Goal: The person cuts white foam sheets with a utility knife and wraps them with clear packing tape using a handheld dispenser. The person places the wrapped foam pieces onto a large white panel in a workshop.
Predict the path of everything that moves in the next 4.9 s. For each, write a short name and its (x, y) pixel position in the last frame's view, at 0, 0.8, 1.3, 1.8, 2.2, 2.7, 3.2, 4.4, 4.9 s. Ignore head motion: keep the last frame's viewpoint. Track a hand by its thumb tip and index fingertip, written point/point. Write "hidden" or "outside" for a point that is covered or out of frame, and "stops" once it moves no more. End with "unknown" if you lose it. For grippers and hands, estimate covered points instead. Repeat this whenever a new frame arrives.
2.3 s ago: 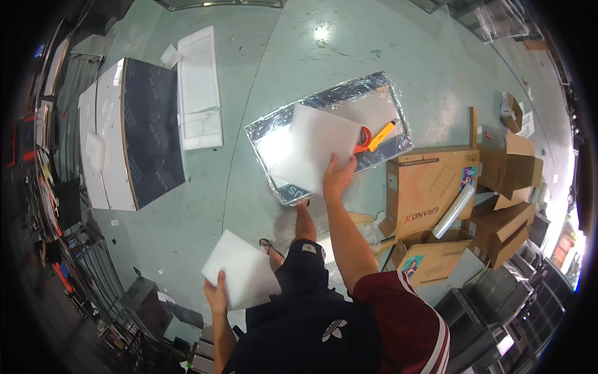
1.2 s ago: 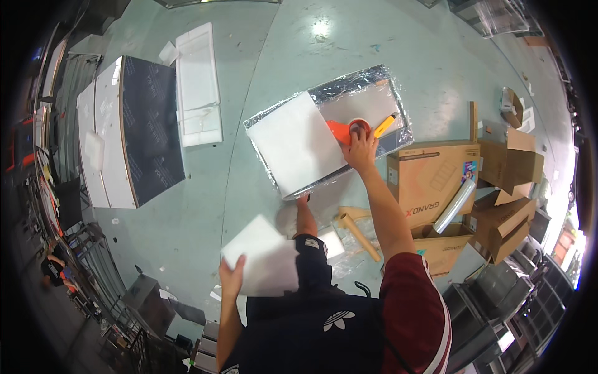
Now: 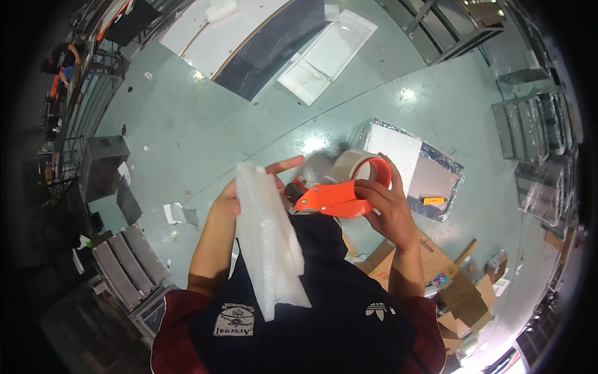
orange handheld tape dispenser: (342, 192) (196, 93) (228, 42) (215, 42) (215, 42) (215, 42) (215, 42) (228, 77) (227, 79)
stack of white foam sheets: (268, 238) (153, 167) (158, 126) (184, 75) (191, 38) stops
small white foam sheet: hidden hidden hidden hidden hidden (197, 65) (218, 79) (220, 74) (204, 75)
left hand: (236, 206)/(281, 176) (133, 171)/(145, 158) (139, 129)/(138, 131) (168, 71)/(168, 72) (179, 40)/(175, 42) (181, 69)/(176, 64) (209, 95)/(219, 80) (216, 88)/(214, 76) (203, 72)/(210, 72)
right hand: (360, 207)/(357, 189) (211, 108)/(213, 95) (225, 53)/(235, 49) (217, 57)/(222, 59) (219, 66)/(222, 65) (213, 76)/(221, 66) (223, 81)/(229, 73) (224, 87)/(235, 80) (222, 88)/(234, 82)

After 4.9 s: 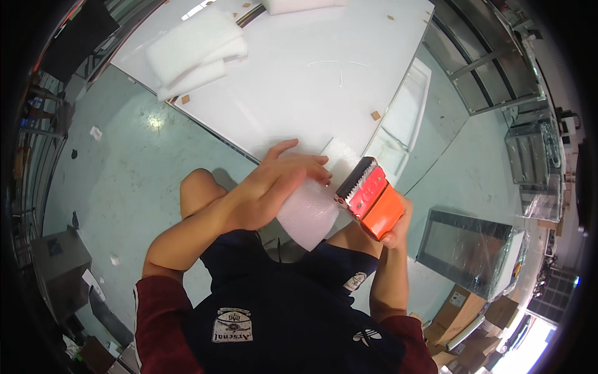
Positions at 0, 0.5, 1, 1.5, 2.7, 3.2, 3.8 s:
orange handheld tape dispenser: (374, 199) (364, 191) (349, 160) (304, 143) (309, 143) (421, 228) (339, 200)
small white foam sheet: (320, 194) (322, 212) (322, 212) (322, 212) (335, 219) (344, 205) (319, 188)
left hand: (312, 184)/(323, 176) (321, 158)/(322, 161) (239, 80)/(239, 91) (230, 98)/(225, 81) (309, 186)/(233, 102) (300, 182)/(241, 110) (283, 168)/(258, 100)
right hand: (381, 236)/(373, 201) (379, 232)/(372, 195) (369, 205)/(360, 160) (302, 144)/(329, 156) (300, 150)/(334, 163) (435, 250)/(436, 242) (347, 212)/(348, 209)

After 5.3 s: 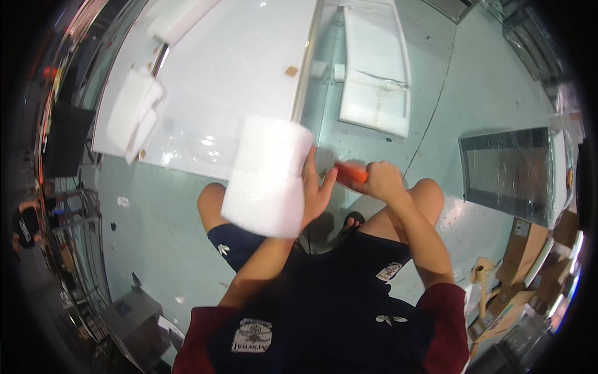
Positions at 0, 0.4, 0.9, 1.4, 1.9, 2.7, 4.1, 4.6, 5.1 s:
orange handheld tape dispenser: (351, 173) (392, 250) (367, 270) (332, 297) (279, 256) (265, 238) (300, 235) (303, 192) (311, 244)
small white foam sheet: (268, 178) (265, 175) (265, 175) (265, 175) (265, 175) (265, 175) (298, 191) (261, 186) (261, 186)
left hand: (331, 171)/(311, 147) (329, 278)/(342, 262) (300, 272)/(313, 262) (264, 274)/(268, 269) (301, 53)/(293, 56) (308, 40)/(300, 11) (292, 163)/(308, 132) (290, 224)/(291, 213) (299, 190)/(309, 179)
right hand: (356, 181)/(373, 178) (398, 268)/(400, 244) (365, 303)/(379, 257) (327, 337)/(348, 290) (267, 319)/(282, 271) (255, 277)/(263, 245) (296, 241)/(298, 235) (294, 223)/(296, 221) (315, 230)/(317, 218)

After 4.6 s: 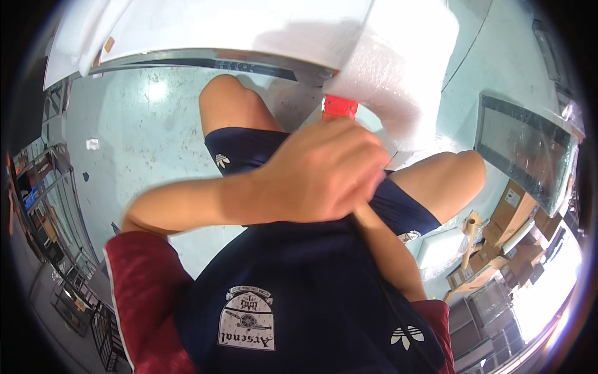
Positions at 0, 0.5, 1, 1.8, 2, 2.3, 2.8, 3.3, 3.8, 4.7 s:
orange handheld tape dispenser: (340, 108) (338, 174) (372, 168) (382, 138) (391, 133) (385, 129) (394, 128) (396, 130) (397, 118) (390, 121)
left hand: (378, 157)/(384, 140) (373, 107)/(377, 94) (360, 217)/(355, 133) (359, 156)/(349, 145) (368, 156)/(358, 137) (339, 152)/(336, 151) (364, 102)/(358, 104) (357, 89)/(344, 97) (383, 103)/(388, 104) (344, 128)/(328, 111)
right hand: (329, 148)/(326, 145) (344, 158)/(346, 143) (380, 149)/(376, 146) (389, 131)/(382, 129) (391, 128)/(384, 130) (391, 127)/(380, 134) (403, 122)/(389, 128) (407, 124)/(392, 130) (404, 132)/(399, 126) (395, 124)/(378, 130)

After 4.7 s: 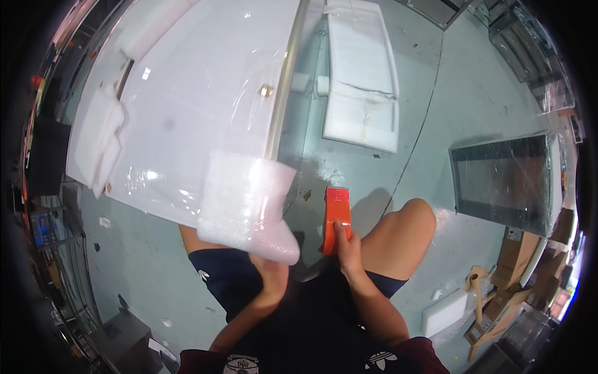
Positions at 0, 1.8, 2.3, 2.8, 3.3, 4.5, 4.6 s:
orange handheld tape dispenser: (336, 220) outside (56, 181) (61, 238) (49, 253) (72, 179) (71, 179)
small white foam sheet: hidden hidden hidden (44, 148) (51, 175) (52, 153) (52, 153)
left hand: (279, 238)/(265, 226) (111, 130)/(94, 120) (119, 138)/(102, 114) (63, 156)/(69, 136) (74, 173)/(76, 151) (74, 142)/(78, 155) (72, 146)/(77, 155)
right hand: (338, 222)/(329, 229) outside (26, 182)/(69, 190) (46, 240)/(69, 240) (44, 259)/(49, 257) (63, 189)/(72, 192) (63, 188)/(72, 192)

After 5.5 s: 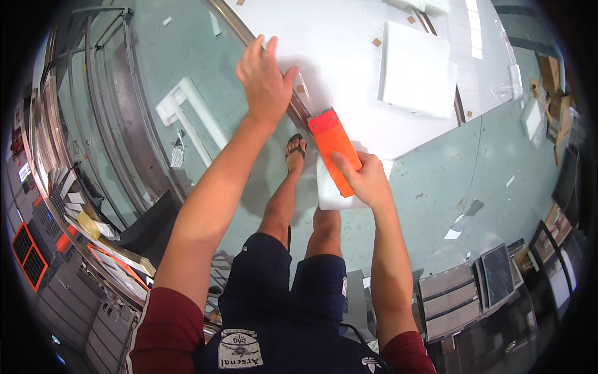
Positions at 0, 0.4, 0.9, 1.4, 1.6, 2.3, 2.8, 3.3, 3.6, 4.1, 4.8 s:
orange handheld tape dispenser: (335, 151) (333, 151) (345, 160) (376, 232) (372, 219) (365, 211) (359, 206) (353, 182) (344, 159) (348, 165) (346, 247)
small white foam sheet: (353, 178) (359, 182) (355, 177) (361, 172) (360, 169) (349, 175) (365, 188) (354, 173) (362, 179) (334, 170) (334, 169)
left hand: (288, 60)/(280, 47) (339, 186)/(325, 157) (336, 171)/(324, 153) (338, 168)/(312, 151) (331, 161)/(303, 150) (311, 169)/(287, 156) (351, 169)/(341, 127) (336, 171)/(339, 125) (343, 165)/(356, 139) (345, 164)/(329, 145) (354, 215)/(349, 220)
right hand: (336, 155)/(345, 170) (332, 152)/(345, 168) (344, 165)/(355, 182) (378, 244)/(379, 237) (376, 231)/(379, 227) (368, 223)/(372, 220) (362, 222)/(366, 215) (352, 194)/(357, 197) (339, 169)/(343, 177) (332, 169)/(337, 177) (345, 264)/(347, 261)

